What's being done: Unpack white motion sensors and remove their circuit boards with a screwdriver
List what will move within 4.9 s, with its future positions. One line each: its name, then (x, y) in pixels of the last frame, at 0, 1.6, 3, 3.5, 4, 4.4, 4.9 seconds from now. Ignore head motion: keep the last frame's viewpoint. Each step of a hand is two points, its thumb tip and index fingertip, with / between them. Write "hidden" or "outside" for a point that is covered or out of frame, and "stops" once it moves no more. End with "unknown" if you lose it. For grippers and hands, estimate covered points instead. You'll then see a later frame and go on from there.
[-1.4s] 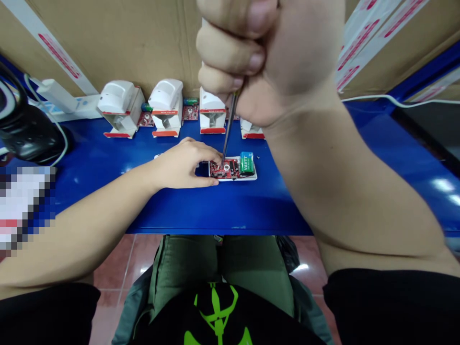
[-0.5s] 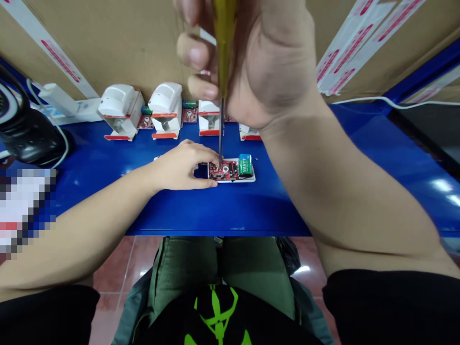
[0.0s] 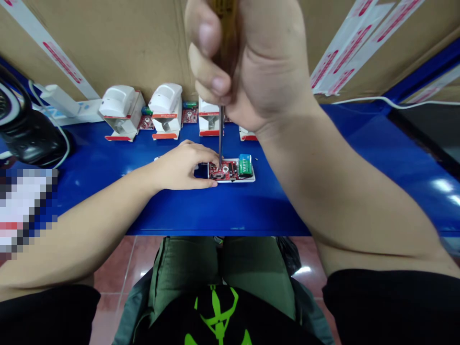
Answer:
yellow and black screwdriver: (224, 81) hidden (273, 146) stops
red circuit board with battery: (230, 170) (230, 170) (229, 162) (227, 168) (279, 167) (279, 176) (275, 174)
white sensor back plate: (232, 175) (230, 173) (231, 176) (224, 178) stops
left hand: (217, 184)/(217, 173) (218, 164)/(218, 156) (218, 185)/(223, 163) (216, 185)/(222, 161) (207, 193)/(223, 162) (207, 193)/(221, 164) (202, 154)/(206, 154)

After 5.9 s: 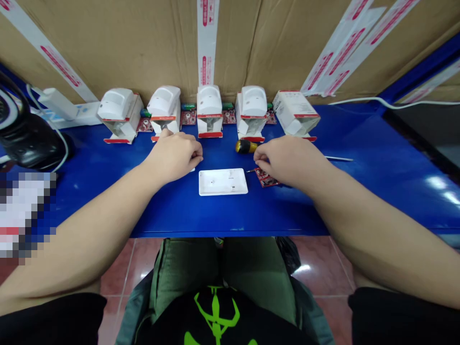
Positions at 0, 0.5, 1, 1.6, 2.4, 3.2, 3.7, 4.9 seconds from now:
white sensor back plate: (223, 182) (223, 182) (219, 183) (226, 170) (225, 172) (220, 176) hidden hidden
white motion sensor front cover: hidden hidden (178, 162) (177, 161) (220, 160) (221, 166) (221, 165) (228, 146)
left hand: (197, 156)/(196, 162) (206, 179)/(204, 185) (191, 166)/(193, 166) (170, 173)/(174, 153) (213, 179)/(223, 153) (214, 182)/(224, 160) (214, 178)/(222, 154) (228, 169)/(217, 135)
right hand: (257, 159)/(256, 165) (236, 167)/(234, 171) (216, 186)/(214, 191) (233, 181)/(221, 156) (225, 181)/(224, 143) (223, 187)/(222, 149) (274, 171)/(276, 157) (225, 177)/(224, 140)

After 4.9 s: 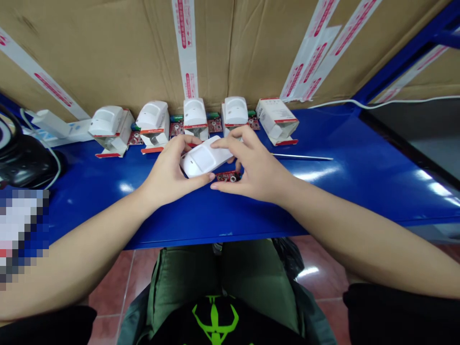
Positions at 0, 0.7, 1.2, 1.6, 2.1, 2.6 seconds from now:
red circuit board with battery: (230, 177) (230, 177) (230, 177) (230, 177) (234, 181) (233, 189)
white motion sensor front cover: (206, 157) (221, 153) (288, 96) (280, 104) stops
left hand: (213, 176)/(201, 146) (211, 179)/(212, 143) (203, 179)/(209, 159) (201, 180)/(209, 164) (211, 189)/(225, 179) (212, 204)/(223, 202)
right hand: (211, 184)/(208, 150) (219, 177)/(218, 139) (283, 116)/(282, 86) (278, 121)/(277, 92) (248, 187)/(245, 175) (225, 193)/(228, 178)

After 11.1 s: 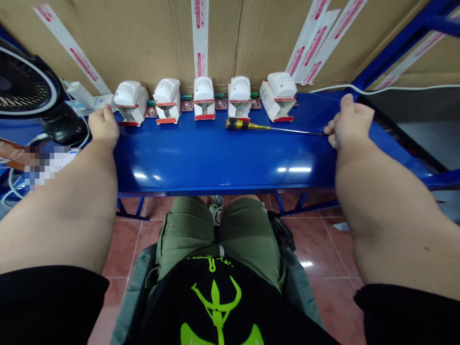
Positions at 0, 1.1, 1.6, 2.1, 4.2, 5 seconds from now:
open red and white box: (133, 110) (133, 110) (133, 110) (133, 110) (121, 130) (156, 149)
white motion sensor: (127, 94) (127, 94) (127, 94) (127, 94) (114, 112) (145, 131)

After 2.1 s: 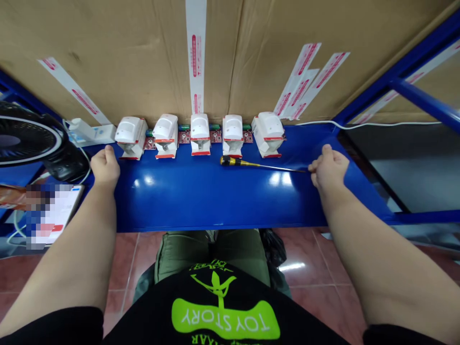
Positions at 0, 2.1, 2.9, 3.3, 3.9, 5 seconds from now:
open red and white box: (132, 145) (123, 168) (158, 193) (168, 188) (187, 183) (143, 191)
white motion sensor: (128, 129) (117, 151) (148, 177) (158, 175) (186, 174) (132, 179)
left hand: (107, 149)/(110, 162) (113, 177)/(108, 177) (155, 205)/(149, 211) (168, 201)/(161, 209) (194, 200)/(194, 204) (148, 205)/(145, 213)
right hand: (317, 140)/(325, 157) (302, 154)/(318, 161) (295, 152)/(310, 163) (267, 163)/(277, 171) (202, 192)/(204, 197) (175, 214)/(160, 210)

